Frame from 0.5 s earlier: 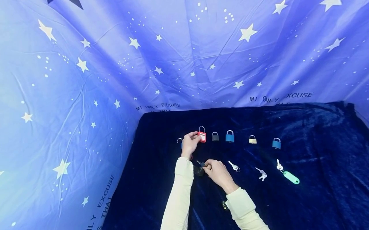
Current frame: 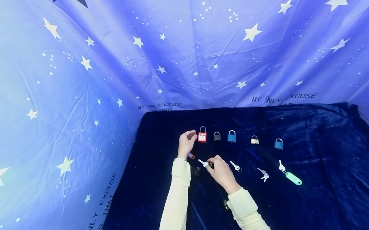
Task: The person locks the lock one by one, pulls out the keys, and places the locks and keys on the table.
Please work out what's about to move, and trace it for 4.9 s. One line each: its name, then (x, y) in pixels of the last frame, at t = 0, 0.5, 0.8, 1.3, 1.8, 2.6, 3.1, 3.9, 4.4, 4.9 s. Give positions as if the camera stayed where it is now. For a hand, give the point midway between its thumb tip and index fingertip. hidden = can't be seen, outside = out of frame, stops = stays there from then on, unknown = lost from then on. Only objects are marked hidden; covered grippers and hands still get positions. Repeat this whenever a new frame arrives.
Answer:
blue padlock: (184, 143) (184, 143) (184, 143) (185, 144) (186, 144) (188, 144) (190, 145) (190, 148) stops
left hand: (201, 133) (189, 134) (186, 137) (187, 142) (189, 143) (190, 144) (192, 144) (192, 142) stops
right hand: (211, 166) (206, 160) (199, 155) (197, 151) (193, 151) (196, 147) (194, 150) (194, 153) stops

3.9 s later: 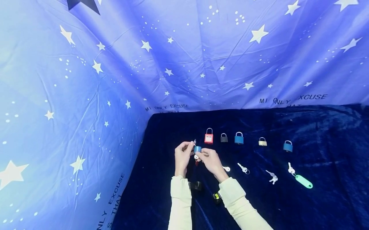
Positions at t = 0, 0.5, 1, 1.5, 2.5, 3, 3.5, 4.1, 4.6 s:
blue padlock: (197, 149) (196, 150) (195, 150) (199, 148) (200, 147) (197, 146) (192, 142) (190, 137) (193, 136)
key with red tag: (197, 160) (197, 163) (197, 162) (198, 159) (198, 159) (197, 159) (194, 164) (197, 171) (193, 172)
left hand: (198, 143) (200, 143) (200, 142) (203, 142) (203, 145) (200, 142) (197, 138) (195, 133) (199, 132)
right hand: (201, 154) (199, 156) (200, 154) (203, 152) (202, 151) (200, 156) (199, 161) (198, 169) (201, 170)

